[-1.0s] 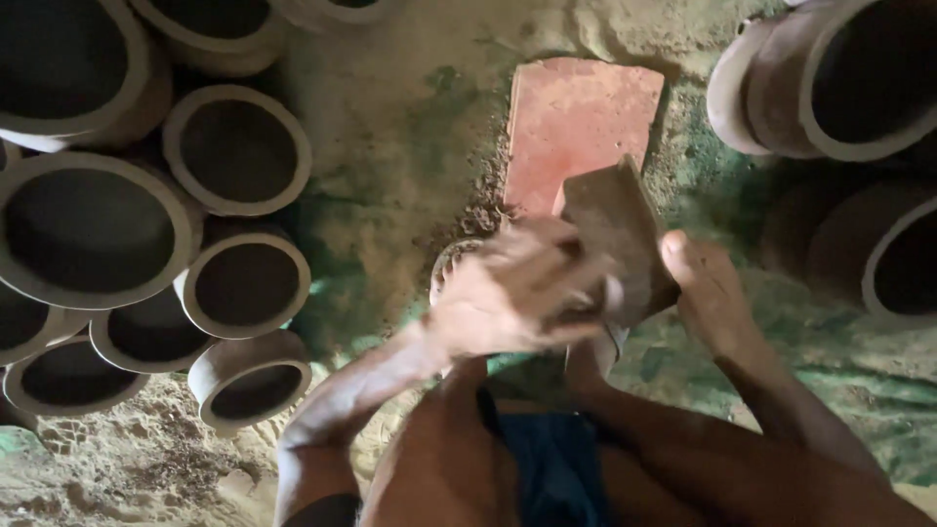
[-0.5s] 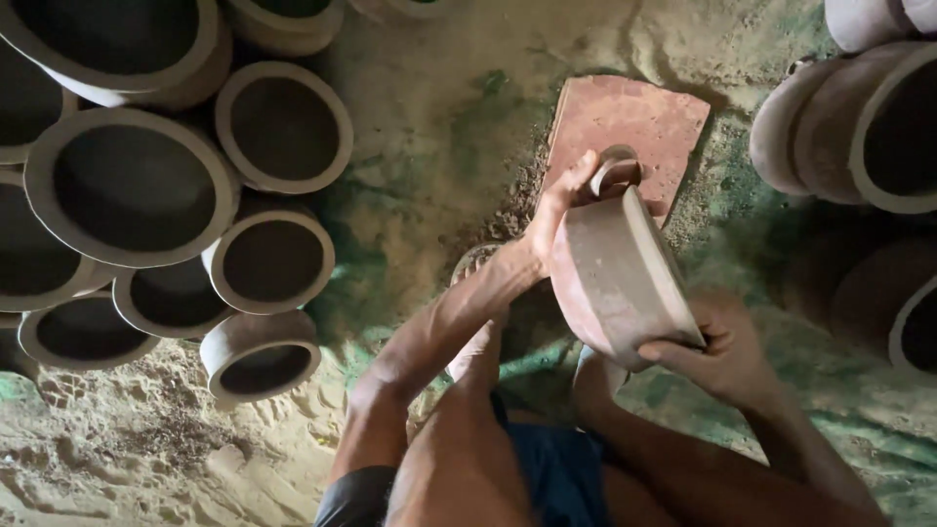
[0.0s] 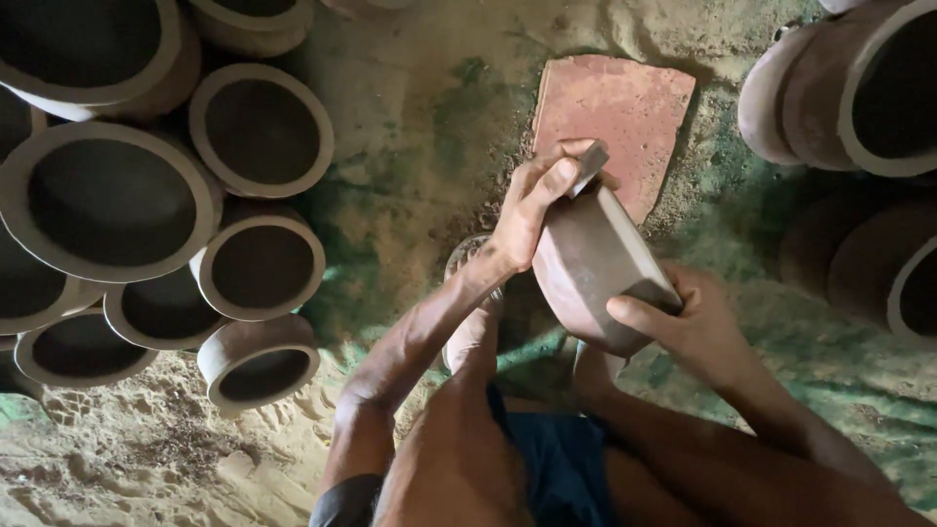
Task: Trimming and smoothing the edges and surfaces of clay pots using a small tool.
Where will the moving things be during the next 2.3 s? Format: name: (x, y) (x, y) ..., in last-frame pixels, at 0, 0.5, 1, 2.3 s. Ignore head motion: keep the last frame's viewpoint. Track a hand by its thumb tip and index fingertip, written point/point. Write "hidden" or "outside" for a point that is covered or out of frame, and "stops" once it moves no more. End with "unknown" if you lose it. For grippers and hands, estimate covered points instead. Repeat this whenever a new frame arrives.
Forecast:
shallow brown clay pot: (603, 269) (620, 256) (623, 256) (638, 264)
ring-shaped metal scraping tool: (587, 168) (612, 316) (579, 307) (614, 271)
left hand: (567, 169)/(598, 149) (618, 346)/(625, 273) (594, 336)/(596, 264) (633, 306)/(621, 206)
right hand: (621, 305)/(617, 292) (677, 265)/(633, 287) (690, 272)/(648, 292) (684, 259)/(645, 292)

